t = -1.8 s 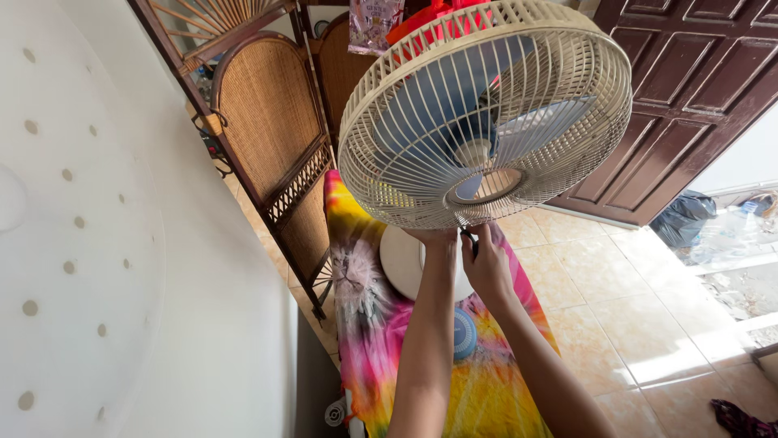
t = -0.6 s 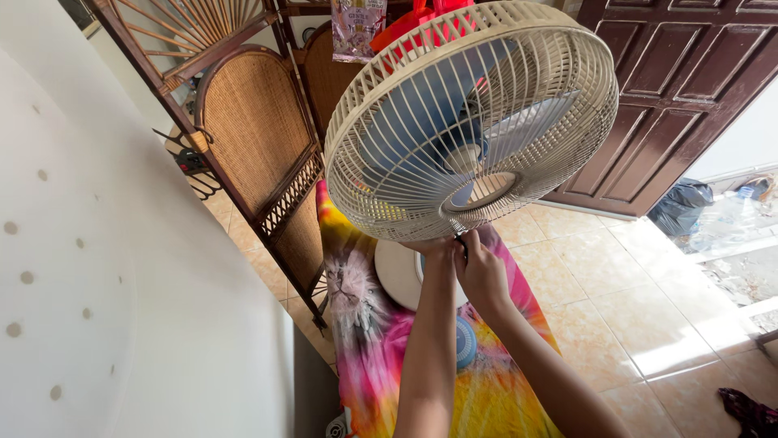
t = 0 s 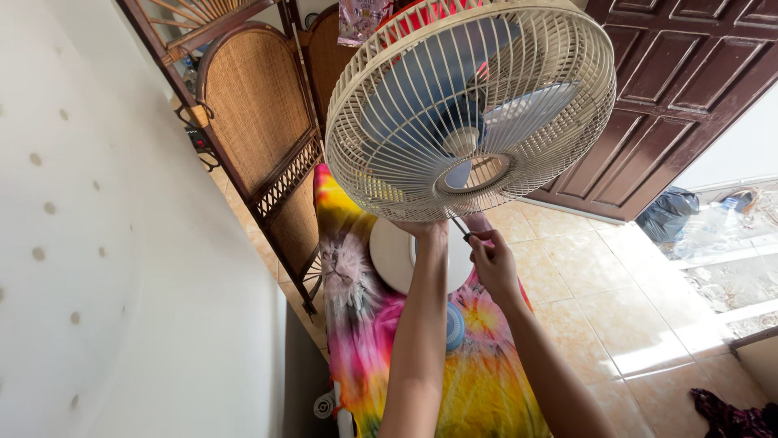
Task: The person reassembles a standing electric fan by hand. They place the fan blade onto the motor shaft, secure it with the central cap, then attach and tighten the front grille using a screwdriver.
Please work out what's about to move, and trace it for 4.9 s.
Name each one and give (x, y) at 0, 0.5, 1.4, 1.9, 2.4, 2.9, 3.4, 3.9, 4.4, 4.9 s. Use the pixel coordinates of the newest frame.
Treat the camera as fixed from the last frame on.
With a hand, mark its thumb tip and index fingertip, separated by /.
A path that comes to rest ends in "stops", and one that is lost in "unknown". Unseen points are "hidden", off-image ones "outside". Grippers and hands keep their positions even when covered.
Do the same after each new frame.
black-handled screwdriver: (468, 236) (461, 224) (459, 222) (472, 231) (471, 225) (466, 223) (471, 226) (481, 242) (480, 221) (481, 222)
left hand: (382, 205)/(398, 176) (382, 201)/(399, 173) (390, 202)/(404, 179) (385, 203)/(402, 174) (401, 195)/(420, 173) (402, 198)/(420, 176) (405, 204)/(420, 183) (397, 199)/(413, 176) (399, 201)/(423, 172) (406, 201)/(431, 175)
right hand: (472, 237)/(472, 237) (469, 224)/(468, 229) (461, 224)/(465, 222) (480, 231)/(478, 236) (473, 227)/(478, 228) (467, 224)/(474, 223) (475, 222)/(476, 227) (485, 243)/(488, 243) (485, 225)/(490, 226) (484, 225)/(491, 226)

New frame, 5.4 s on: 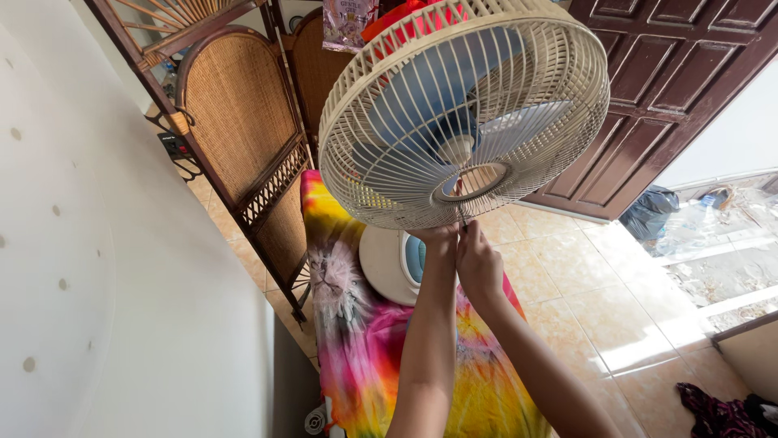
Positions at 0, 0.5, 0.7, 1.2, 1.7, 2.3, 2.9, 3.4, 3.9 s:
black-handled screwdriver: (466, 227) (480, 240) (481, 238) (482, 233) (484, 232) (488, 231) (484, 221) (478, 219) (487, 221)
white electric fan with blue blades: (455, 151) (444, 147) (437, 150) (437, 149) (443, 154) stops
left hand: (399, 208)/(422, 185) (386, 209)/(401, 184) (385, 217)/(400, 189) (392, 210)/(406, 184) (390, 219)/(377, 206) (486, 229)/(469, 187) (486, 225)/(467, 189) stops
right hand: (464, 234)/(470, 230) (482, 242)/(486, 245) (485, 242)/(489, 244) (485, 237)/(492, 236) (486, 235)/(493, 235) (491, 234)/(498, 234) (480, 230)/(488, 229) (479, 227)/(487, 226) (491, 222)/(493, 226)

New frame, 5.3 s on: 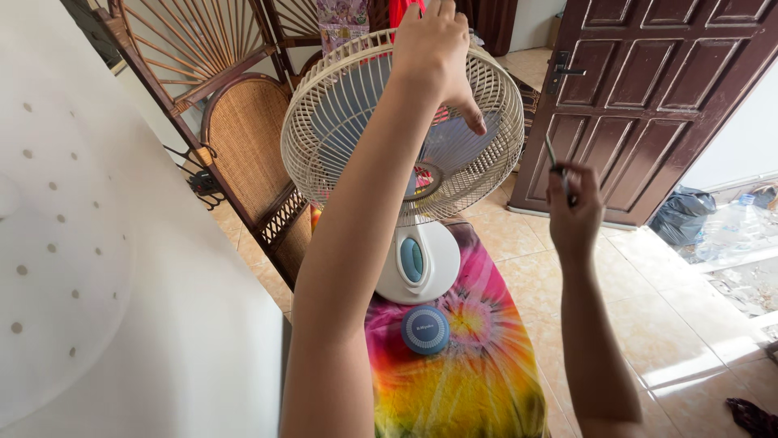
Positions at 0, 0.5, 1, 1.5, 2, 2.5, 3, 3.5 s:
black-handled screwdriver: (558, 170) (528, 95) (513, 92) (502, 74) (531, 103) (511, 64) (554, 106) (539, 104)
left hand: (478, 135)/(453, 20) (487, 127)/(447, 30) (486, 124)/(447, 33) (481, 123)/(448, 33) (489, 121)/(451, 31) (494, 125)/(460, 27) (483, 122)/(445, 30) (483, 124)/(445, 31)
right hand: (552, 177)/(557, 171) (527, 99)/(533, 81) (511, 98)/(520, 82) (503, 91)/(512, 77) (524, 110)/(535, 100) (516, 95)/(532, 88) (550, 115)/(548, 97) (532, 109)/(528, 97)

